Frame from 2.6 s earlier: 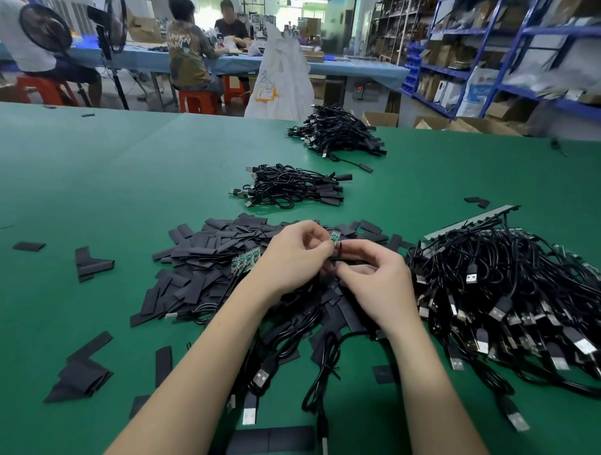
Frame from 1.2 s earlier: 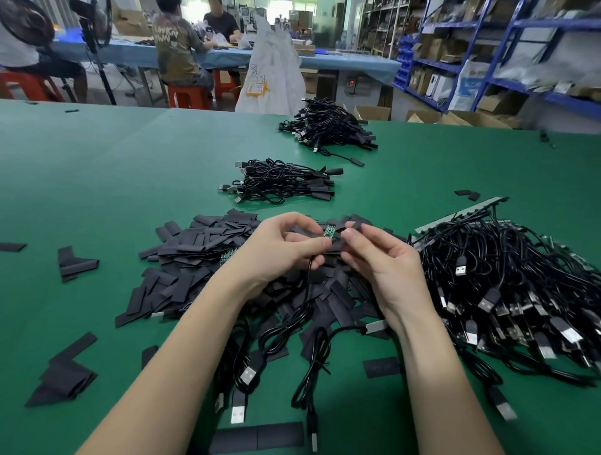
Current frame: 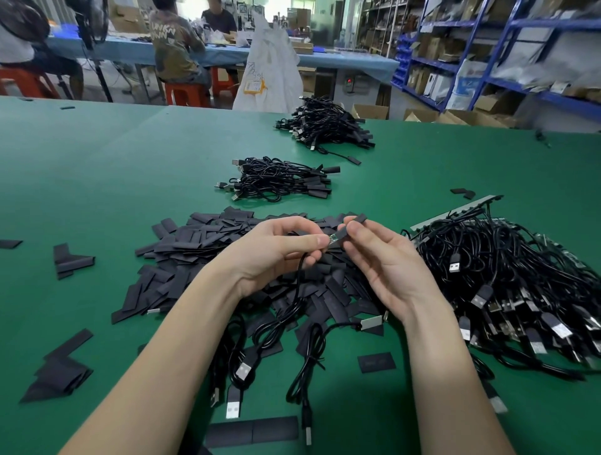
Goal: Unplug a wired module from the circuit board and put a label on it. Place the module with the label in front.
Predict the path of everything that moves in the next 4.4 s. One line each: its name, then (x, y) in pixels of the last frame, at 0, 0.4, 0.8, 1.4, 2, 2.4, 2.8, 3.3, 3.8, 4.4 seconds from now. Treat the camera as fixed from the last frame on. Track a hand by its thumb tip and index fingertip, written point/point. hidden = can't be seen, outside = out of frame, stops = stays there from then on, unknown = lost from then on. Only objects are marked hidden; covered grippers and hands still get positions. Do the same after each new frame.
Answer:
black USB cable with small circuit module: (286, 312) (288, 297) (285, 294) (284, 294) (285, 292) (287, 292) (292, 287) (289, 151) (288, 180) (281, 173)
flat black label sleeve: (351, 226) (351, 219) (343, 220) (338, 221) (336, 219) (336, 218) (346, 219) (364, 116) (318, 177) hidden
left hand: (329, 245)/(325, 240) (327, 240)/(325, 232) (327, 239)/(325, 231) (322, 239)/(318, 231) (324, 235)/(320, 229) (325, 233)/(321, 228) (323, 246)/(318, 244) (323, 118)/(327, 121) (296, 159)/(296, 155) (273, 192)/(275, 200)
right hand: (352, 227)/(346, 222) (352, 219)/(350, 217) (342, 220)/(341, 219) (335, 220)/(335, 220) (336, 217)/(341, 206) (336, 218)/(342, 205) (355, 209)/(357, 204) (381, 208)/(357, 209) (368, 209)/(344, 212) (323, 220)/(309, 222)

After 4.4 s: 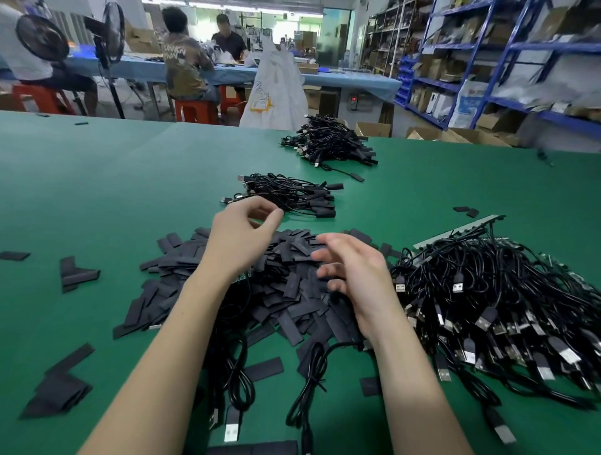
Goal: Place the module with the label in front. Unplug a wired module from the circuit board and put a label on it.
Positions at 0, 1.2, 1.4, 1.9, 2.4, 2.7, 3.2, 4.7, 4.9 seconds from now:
green circuit board panel with cables: (232, 328) (236, 323) (239, 323) (255, 318) (253, 323) (254, 324) (230, 327) (243, 339) (243, 339)
black USB cable with small circuit module: hidden hidden hidden hidden hidden hidden (319, 301) (294, 290) (301, 299)
flat black label sleeve: hidden hidden hidden hidden hidden hidden hidden (312, 215) (341, 230)
left hand: (279, 209)/(280, 216) (272, 211)/(275, 227) (278, 215)/(283, 229) (302, 244)/(299, 240) (305, 249)/(310, 251) (302, 251)/(309, 252) (277, 259)/(270, 256) (292, 225)/(294, 223) (309, 234)/(308, 228)
right hand: (327, 237)/(313, 239) (269, 270)/(262, 253) (275, 259)/(275, 255) (301, 257)/(304, 249) (303, 254)/(295, 250) (301, 254)/(294, 248) (348, 226)/(350, 230) (305, 226)/(309, 213) (330, 240)/(333, 229)

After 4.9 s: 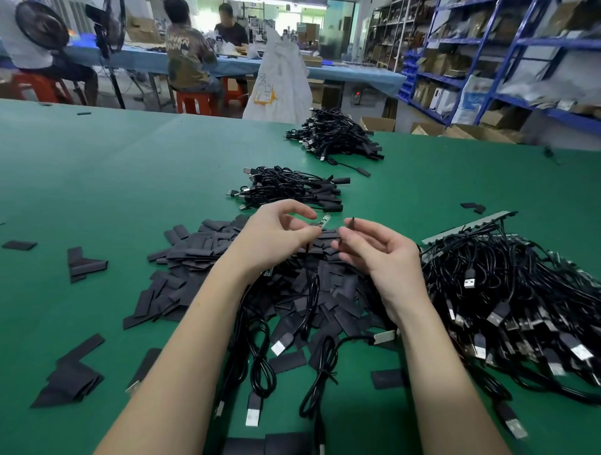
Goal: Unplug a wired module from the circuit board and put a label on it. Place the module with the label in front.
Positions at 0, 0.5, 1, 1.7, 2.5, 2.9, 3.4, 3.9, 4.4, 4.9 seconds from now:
black USB cable with small circuit module: (311, 293) (319, 302) (320, 304) (324, 297) stops
flat black label sleeve: (352, 224) (372, 223) (373, 219) (368, 225) (363, 223) (361, 224) (366, 223) (365, 225) (359, 227) (358, 228)
left hand: (319, 228)/(319, 221) (335, 239)/(340, 233) (342, 240)/(347, 235) (350, 240)/(342, 233) (350, 243)/(345, 239) (350, 249)/(348, 241) (351, 244)/(351, 236) (352, 245)/(348, 240) (347, 246)/(339, 236) (347, 245)/(340, 246)
right hand: (340, 233)/(344, 223) (370, 227)/(368, 221) (369, 224)/(372, 217) (365, 226)/(362, 221) (361, 225)/(356, 222) (359, 227)/(356, 223) (363, 226)/(361, 223) (363, 227)/(360, 225) (360, 225)/(367, 208) (355, 228)/(362, 212)

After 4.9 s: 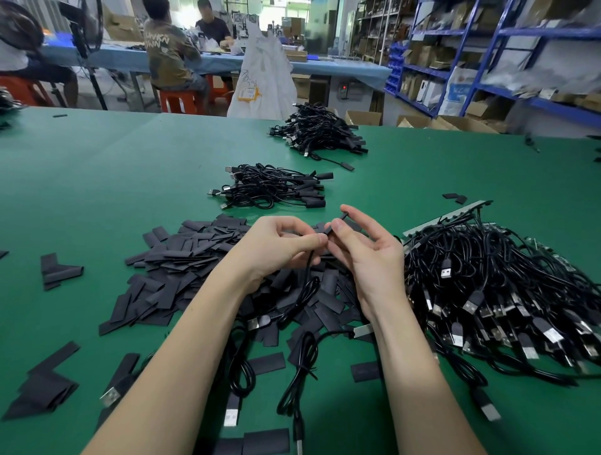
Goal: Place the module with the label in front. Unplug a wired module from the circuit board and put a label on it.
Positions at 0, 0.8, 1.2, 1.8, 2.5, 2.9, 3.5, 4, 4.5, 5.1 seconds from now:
green circuit board panel with cables: (237, 335) (237, 335) (237, 335) (218, 321) (241, 310) (246, 306) (267, 331) stops
black USB cable with small circuit module: (302, 292) (276, 131) (276, 192) (264, 194) hidden hidden hidden hidden hidden hidden
flat black label sleeve: (335, 223) (319, 102) (317, 185) hidden hidden hidden hidden hidden hidden hidden
flat black label sleeve: hidden hidden hidden hidden hidden hidden hidden (324, 230) (333, 225) (321, 252)
left hand: (325, 240)/(318, 242) (304, 102)/(296, 91) (304, 172)/(300, 163) (245, 243)/(245, 242) (286, 233)/(285, 239) (282, 229)/(286, 231) (293, 247)/(292, 246) (291, 237)/(288, 238) (297, 237)/(294, 238) (308, 243)/(310, 238)
right hand: (332, 224)/(339, 207) (373, 211)/(357, 209) (368, 213)/(347, 215) (315, 229)/(303, 235) (279, 246)/(285, 241) (280, 243)/(280, 237) (312, 237)/(309, 232) (320, 227)/(322, 219) (331, 226)/(332, 225) (306, 254)/(313, 240)

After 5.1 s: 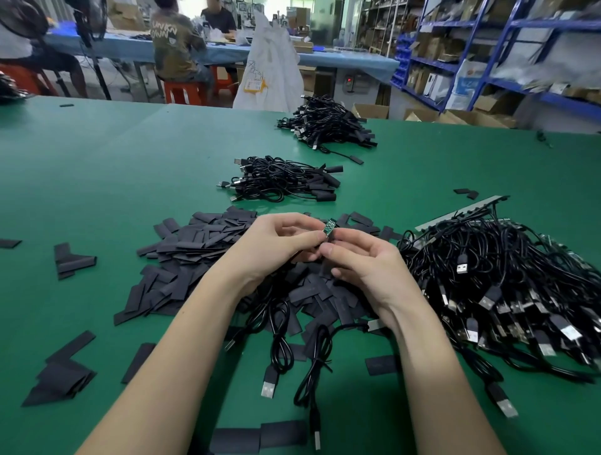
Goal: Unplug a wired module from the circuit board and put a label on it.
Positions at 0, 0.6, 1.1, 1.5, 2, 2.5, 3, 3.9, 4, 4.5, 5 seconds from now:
black USB cable with small circuit module: (263, 300) (265, 299) (266, 301) (267, 294) (267, 290) stops
flat black label sleeve: (336, 246) (361, 222) (355, 228) (350, 225) (344, 226) (341, 224) (343, 224) (346, 221) (347, 221) (344, 221) (339, 220)
left hand: (323, 236)/(324, 232) (329, 242)/(332, 239) (331, 241)/(336, 237) (325, 247)/(322, 238) (328, 246)/(325, 234) (326, 244)/(324, 234) (329, 240)/(325, 236) (328, 237)/(328, 231) (329, 238)/(329, 231) (327, 239)/(325, 233) (325, 234)/(319, 232)
right hand: (322, 248)/(327, 233) (362, 224)/(364, 218) (354, 229)/(352, 222) (347, 227)/(352, 224) (344, 226)/(346, 223) (337, 225)/(342, 216) (342, 221)/(350, 207) (348, 220)/(353, 208) (349, 222)/(348, 212) (340, 225)/(344, 213) (335, 223)/(344, 204)

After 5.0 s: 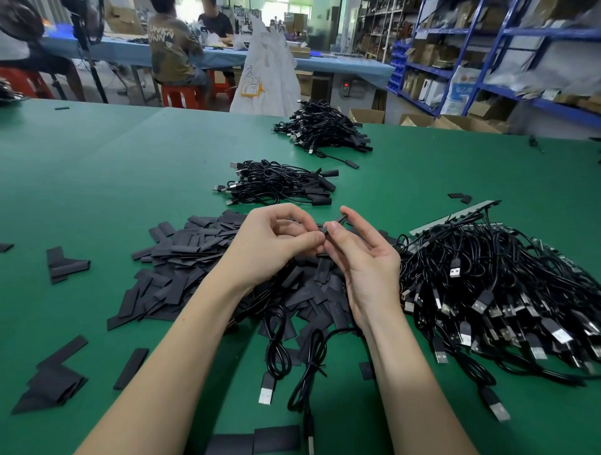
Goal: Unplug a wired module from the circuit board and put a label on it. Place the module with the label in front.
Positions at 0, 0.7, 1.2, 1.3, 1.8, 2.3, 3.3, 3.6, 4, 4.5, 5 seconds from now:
green circuit board panel with cables: (275, 328) (275, 328) (275, 328) (275, 328) (275, 328) (243, 312) (285, 315) (294, 321) (299, 323) (297, 318) (295, 319)
black USB cable with small circuit module: (263, 294) (271, 284) (259, 147) (257, 157) (286, 182) (278, 188) hidden hidden hidden hidden hidden
flat black label sleeve: (334, 224) (339, 221) (333, 128) (330, 137) (322, 183) hidden hidden hidden hidden hidden hidden
black USB cable with small circuit module: hidden hidden hidden hidden hidden hidden hidden (267, 317) (260, 312) (241, 308) (238, 309)
left hand: (320, 238)/(314, 236) (322, 234)/(318, 230) (318, 128)/(319, 125) (310, 133)/(315, 132) (298, 177)/(298, 169) (270, 234)/(267, 235) (313, 239)/(318, 237) (279, 224)/(277, 226) (310, 246)/(308, 246) (286, 246)/(288, 245) (289, 239)/(286, 240)
right hand: (330, 228)/(339, 209) (333, 222)/(344, 206) (373, 216)/(358, 214) (372, 217)/(354, 218) (366, 221)/(347, 223) (335, 225)/(326, 228) (313, 247)/(309, 241) (319, 242)/(323, 235) (310, 234)/(306, 234) (346, 226)/(337, 226) (316, 251)/(307, 242)

